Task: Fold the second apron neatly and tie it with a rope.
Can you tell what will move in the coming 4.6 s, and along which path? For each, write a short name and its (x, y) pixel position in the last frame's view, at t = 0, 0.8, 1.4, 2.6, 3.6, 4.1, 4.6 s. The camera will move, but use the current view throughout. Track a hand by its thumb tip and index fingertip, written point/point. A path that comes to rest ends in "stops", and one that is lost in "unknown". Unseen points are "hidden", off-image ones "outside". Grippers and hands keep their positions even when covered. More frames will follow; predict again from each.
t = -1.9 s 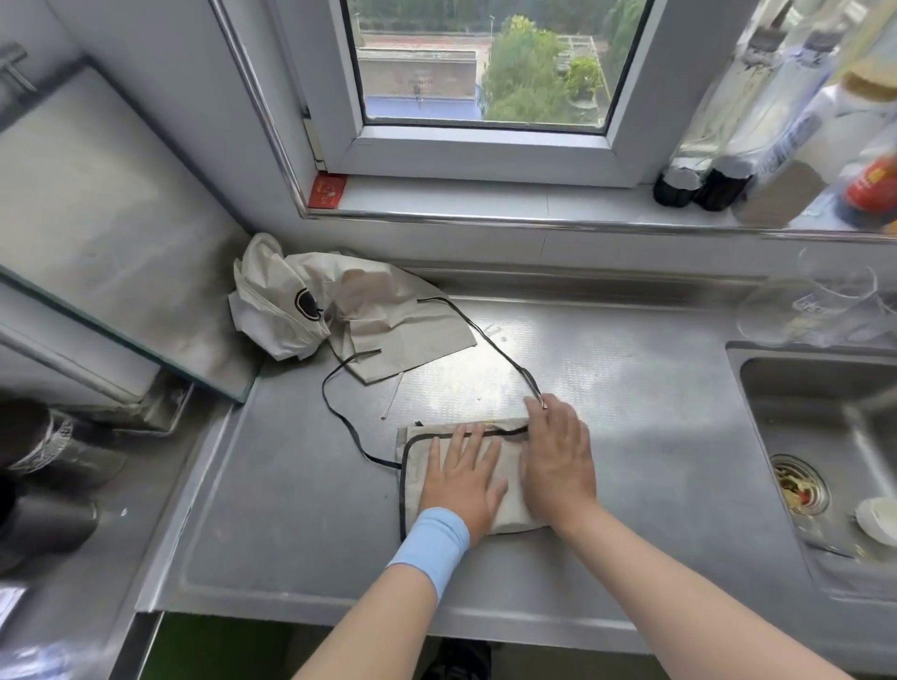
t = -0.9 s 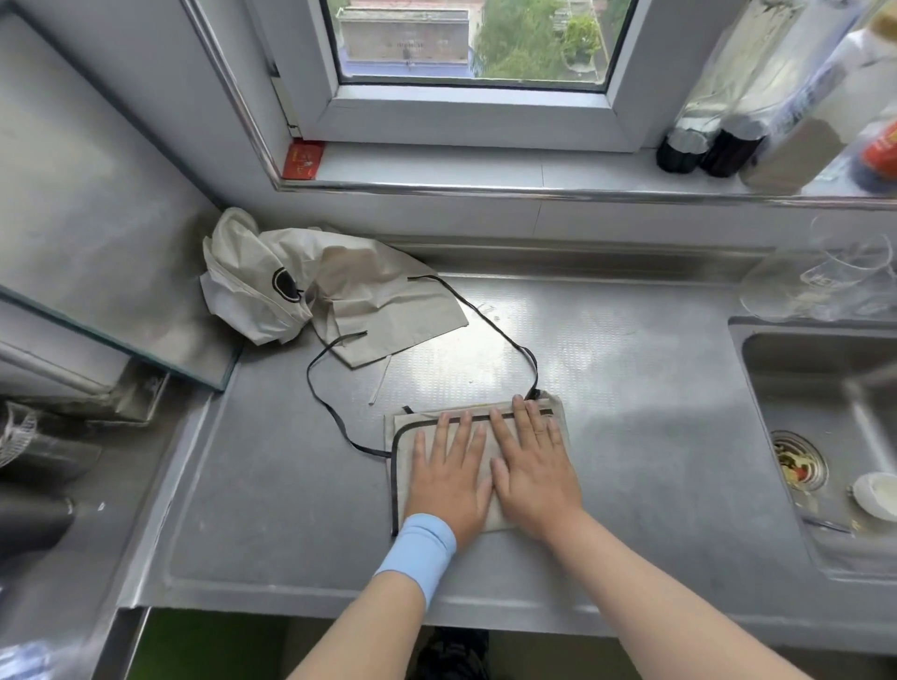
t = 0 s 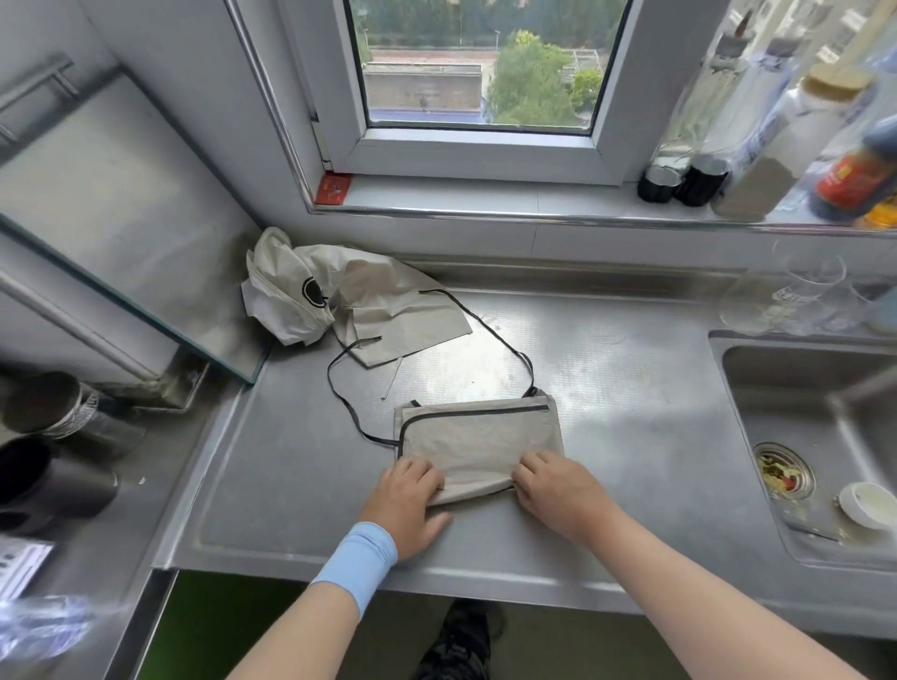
beige apron with black straps and yellow print: (478, 447) (476, 438) (475, 432) (467, 413) (480, 409) (483, 445) (514, 486)
left hand: (450, 514)/(436, 495) (431, 497)/(460, 473) (425, 446)/(423, 451) (423, 403)/(416, 405) (461, 411)/(477, 398) (480, 471)/(491, 459) (526, 542)/(531, 495)
right hand: (519, 483)/(531, 490) (508, 482)/(506, 472) (510, 437)/(518, 440) (522, 394)/(527, 395) (510, 421)/(499, 405) (543, 412)/(507, 388) (545, 452)/(518, 422)

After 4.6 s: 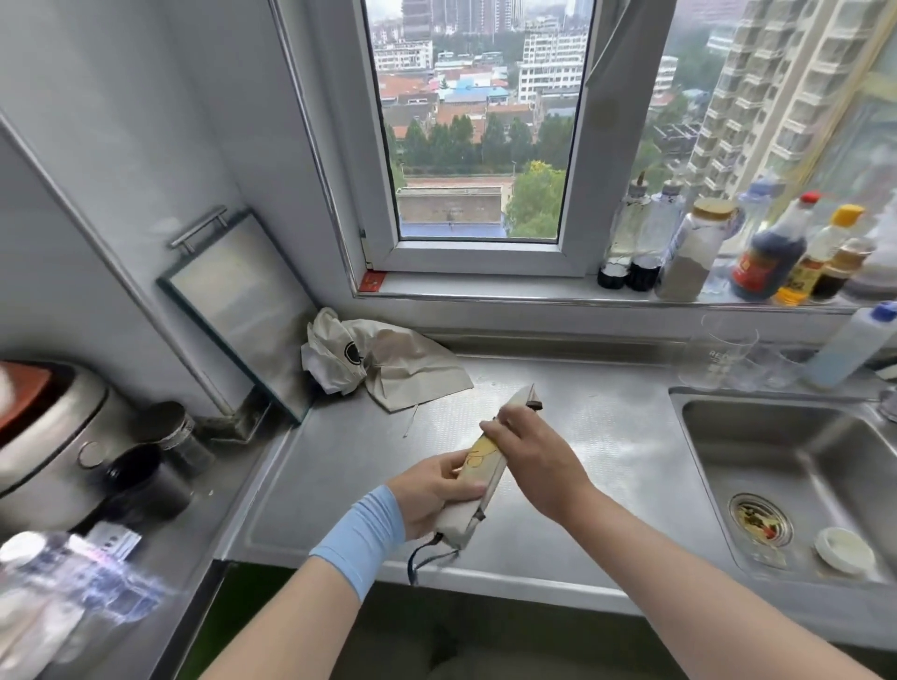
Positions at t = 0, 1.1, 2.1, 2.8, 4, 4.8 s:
beige apron with black straps and yellow print: (485, 464) (370, 326) (330, 272) (355, 300) (359, 325) (355, 337)
left hand: (488, 491)/(496, 470) (385, 328)/(394, 323) (331, 252)/(345, 270) (361, 298)/(366, 301) (344, 289)/(359, 302) (340, 312)/(356, 339)
right hand: (509, 447)/(489, 423) (354, 295)/(359, 313) (343, 265)/(332, 274) (338, 266)/(343, 274) (398, 294)/(391, 315) (364, 344)/(359, 360)

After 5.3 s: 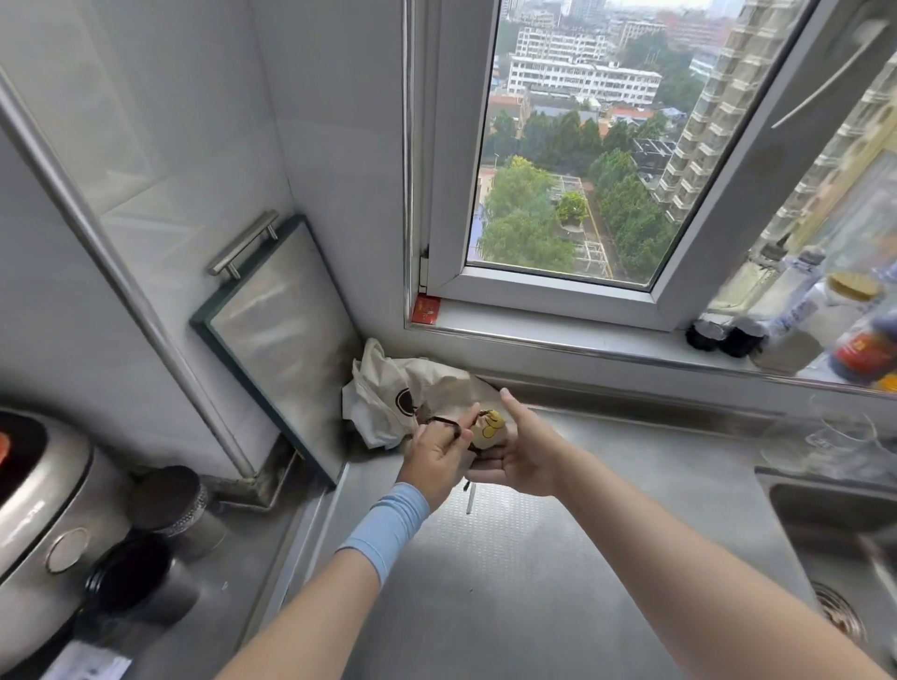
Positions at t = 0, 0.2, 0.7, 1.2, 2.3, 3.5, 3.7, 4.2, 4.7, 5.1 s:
beige apron with black straps and yellow print: (481, 433) (478, 463) (466, 542) (492, 579) (489, 591) (481, 546) (482, 545) (497, 539) (494, 547) (487, 555)
left hand: (469, 430)/(478, 406) (467, 453)/(481, 447) (457, 516)/(462, 528) (477, 526)/(486, 547) (482, 558)/(493, 554) (457, 541)/(475, 541) (463, 542)/(479, 543) (501, 518)/(484, 529) (485, 515)/(472, 533) (480, 512)/(470, 536)
right hand: (492, 397)/(458, 445) (481, 446)/(470, 459) (467, 540)/(446, 529) (497, 546)/(497, 544) (493, 561)/(504, 568) (494, 517)/(491, 525) (508, 511)/(491, 513) (523, 489)/(508, 480) (523, 498)/(529, 515) (514, 525)/(515, 532)

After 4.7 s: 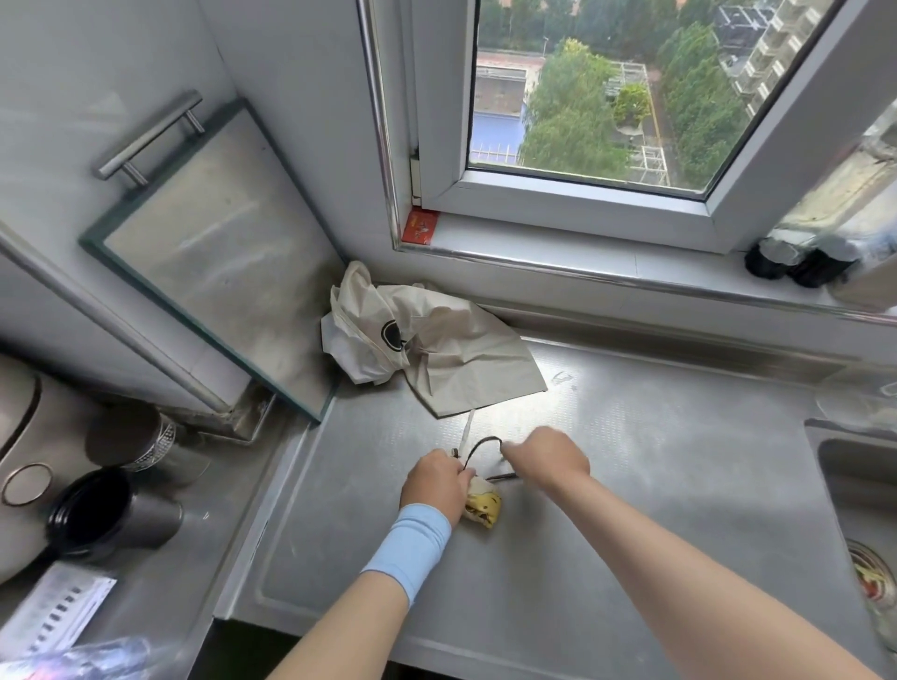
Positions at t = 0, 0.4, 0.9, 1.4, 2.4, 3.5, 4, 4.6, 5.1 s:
beige apron with black straps and yellow print: (478, 496) (471, 503) (481, 496) (473, 507) (448, 492) (426, 504) (431, 511) (434, 515) (433, 518)
left hand: (470, 463)/(456, 479) (463, 461)/(452, 483) (487, 448)/(469, 469) (476, 486)/(472, 489) (442, 483)/(444, 480) (431, 506)/(427, 507) (426, 517)/(424, 512) (438, 522)/(428, 467) (400, 498)/(397, 506)
right hand: (515, 447)/(521, 464) (505, 472)/(506, 479) (502, 486)/(503, 489) (483, 466)/(485, 477) (450, 481)/(457, 490) (415, 482)/(427, 521) (451, 500)/(450, 503) (444, 511)/(448, 499) (438, 517)/(437, 484)

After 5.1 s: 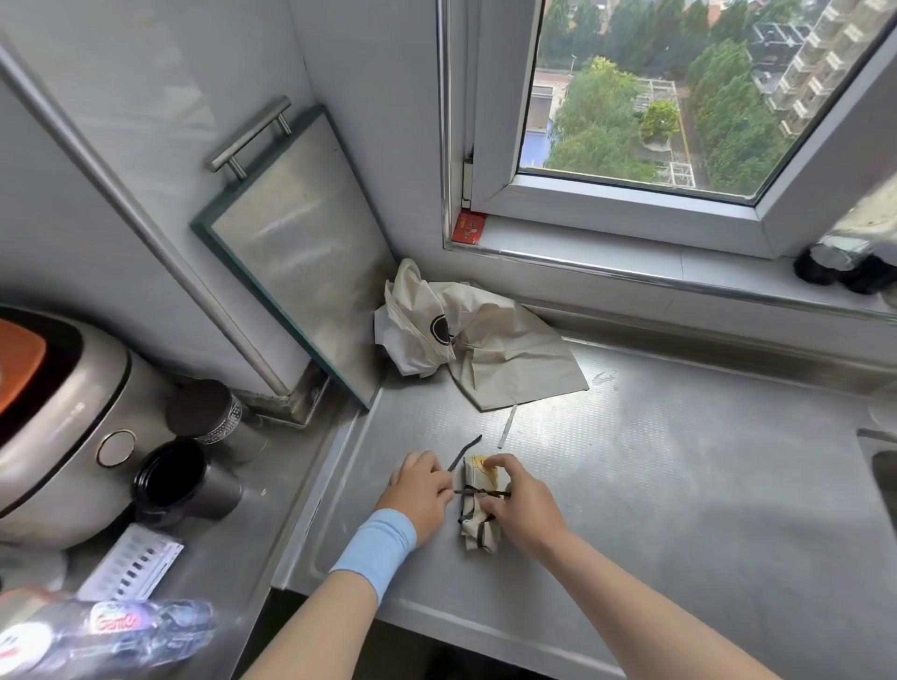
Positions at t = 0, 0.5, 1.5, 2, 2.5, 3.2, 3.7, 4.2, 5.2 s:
beige apron with black straps and yellow print: (481, 503) (481, 505) (501, 513) (500, 510) (493, 497) (491, 499) (488, 498) (498, 523) (502, 522)
left hand: (448, 483)/(444, 491) (471, 505)/(473, 507) (497, 471)/(502, 485) (504, 459)/(501, 470) (493, 477)/(500, 484) (495, 476)/(497, 489) (507, 472)/(497, 476) (496, 485)/(505, 482) (503, 494)/(503, 503)
right hand: (486, 502)/(485, 471) (486, 501)/(488, 482) (505, 484)/(507, 494) (506, 473)/(508, 482) (491, 471)/(489, 475) (506, 487)/(510, 500) (519, 457)/(519, 471) (501, 492)/(514, 505) (503, 509)/(500, 509)

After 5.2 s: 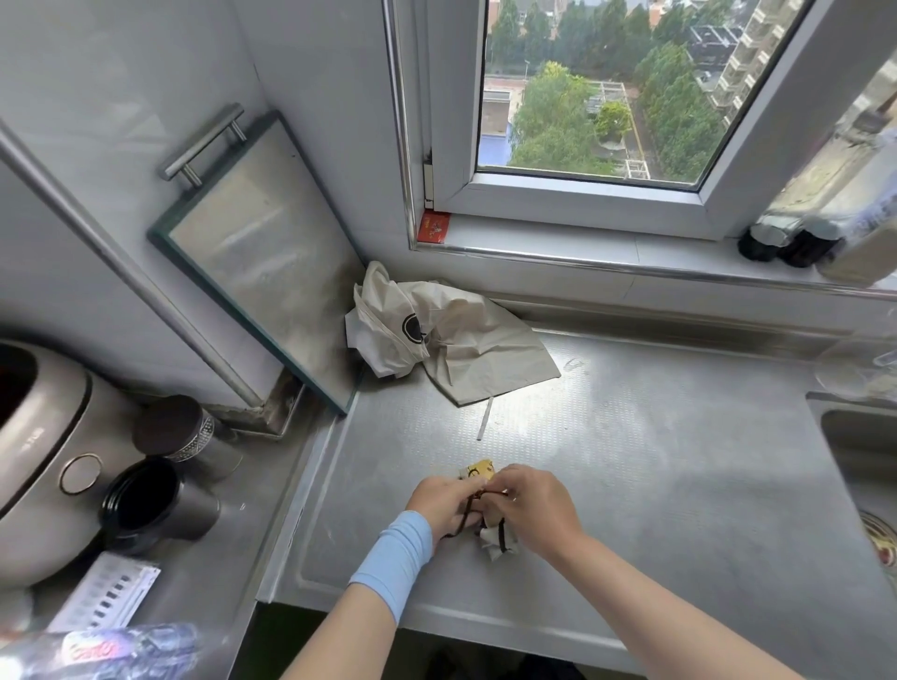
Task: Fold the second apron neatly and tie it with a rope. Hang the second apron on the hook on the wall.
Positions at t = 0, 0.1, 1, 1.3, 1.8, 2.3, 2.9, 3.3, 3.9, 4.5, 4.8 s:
beige apron with black straps and yellow print: (486, 510) (487, 511) (481, 505) (479, 505) (481, 506) (473, 502) (449, 389) (366, 217) outside outside outside
left hand: (485, 483)/(486, 492) (481, 478)/(481, 490) (453, 488)/(442, 484) (447, 497)/(435, 487) (475, 482)/(451, 481) (476, 520)/(460, 482) (450, 416)/(439, 393) (400, 244)/(363, 181) outside unknown
right hand: (486, 497)/(482, 497) (489, 496)/(487, 498) (514, 500)/(511, 502) (514, 503)/(510, 509) (514, 474)/(484, 442) (493, 489)/(474, 449) (460, 413)/(447, 379) (358, 178)/(362, 193) outside unknown

